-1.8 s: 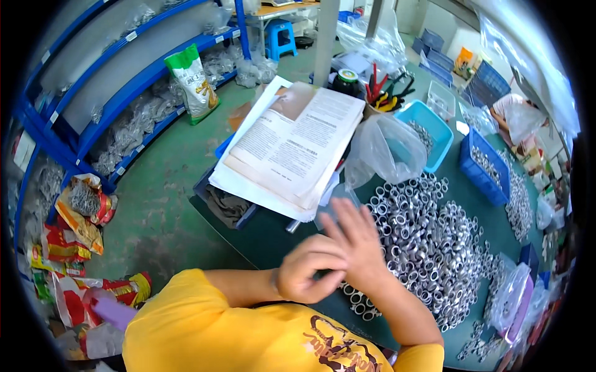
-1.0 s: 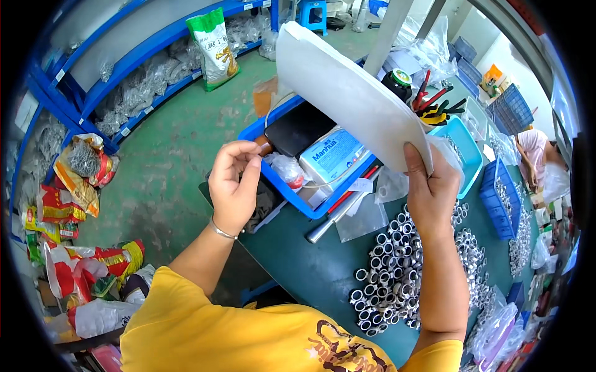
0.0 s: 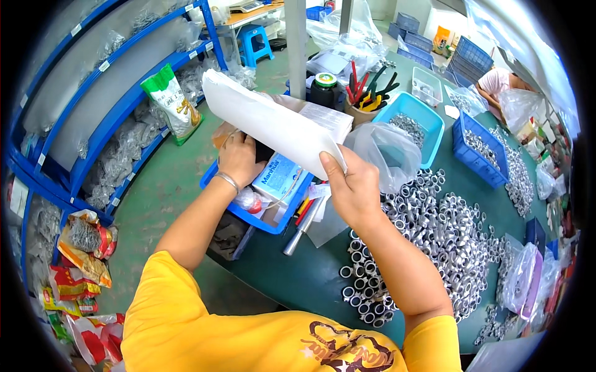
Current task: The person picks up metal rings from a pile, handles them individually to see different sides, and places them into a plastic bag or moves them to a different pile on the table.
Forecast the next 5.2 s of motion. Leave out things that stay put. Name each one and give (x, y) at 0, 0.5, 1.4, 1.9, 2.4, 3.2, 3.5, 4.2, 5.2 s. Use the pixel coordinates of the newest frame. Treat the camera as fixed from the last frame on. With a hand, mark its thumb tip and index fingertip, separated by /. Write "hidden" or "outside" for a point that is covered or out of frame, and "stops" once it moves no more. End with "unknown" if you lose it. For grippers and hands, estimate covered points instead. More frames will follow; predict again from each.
stack of printed papers: (277, 121) (279, 119) (284, 112) (284, 111) (284, 114) (282, 118) (280, 120) (277, 133) (276, 154)
left hand: (263, 160)/(250, 139) (258, 163)/(247, 130) (259, 160)/(245, 126) (221, 142)/(216, 135) (216, 149)/(217, 146) (199, 159)/(203, 154) (200, 160)/(204, 154) (196, 157)/(202, 154) (355, 257)/(363, 250)
right hand: (323, 157)/(327, 148) (330, 153)/(331, 144) (336, 147)/(335, 139) (339, 146)/(336, 138) (337, 147)/(335, 140) (331, 149)/(332, 140) (331, 150)/(330, 142) (311, 180)/(313, 162) (403, 279)/(409, 276)

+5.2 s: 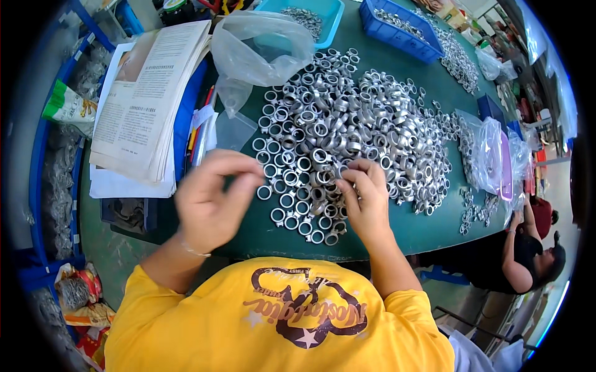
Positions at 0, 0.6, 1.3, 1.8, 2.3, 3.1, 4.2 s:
silver metal ring: (341, 175) (348, 213) (352, 217) (356, 218) (352, 221) hidden hidden
left hand: (246, 175)/(249, 163) (313, 185)/(317, 178) (324, 204)/(329, 197) (348, 228)/(350, 217) (347, 228)/(347, 219) (336, 222)/(338, 218) (353, 239)/(356, 226)
right hand: (340, 181)/(347, 175) (358, 212)/(351, 202) (356, 215)/(350, 206) (358, 217)/(355, 206) (353, 219)/(353, 209) (487, 182)/(490, 178) (360, 235)/(367, 230)

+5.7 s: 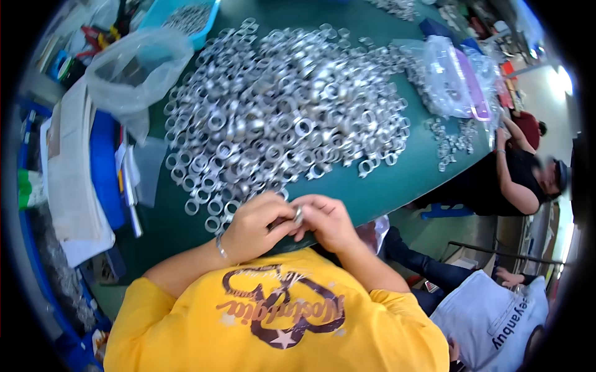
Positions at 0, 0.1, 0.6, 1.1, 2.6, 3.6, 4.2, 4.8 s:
left hand: (293, 222)/(292, 214) (289, 217)/(289, 209) (287, 216)/(287, 211) (284, 212)/(285, 209) (290, 221)/(291, 218) (290, 227)/(292, 224) (291, 228)/(294, 225) (287, 220)/(290, 214)
right hand: (303, 207)/(290, 206) (318, 201)/(309, 191) (426, 120)/(426, 113) (365, 166)/(383, 135) (362, 173)/(381, 135) (361, 172)/(378, 136) unknown

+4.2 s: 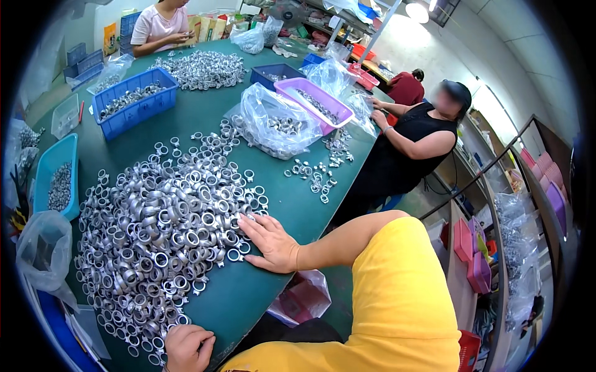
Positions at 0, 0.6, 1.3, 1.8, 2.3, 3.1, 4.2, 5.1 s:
left hand: (209, 340)/(207, 336) (205, 333)/(202, 329) (202, 326)/(199, 324) (203, 330)/(200, 327) (205, 331)/(202, 328) stops

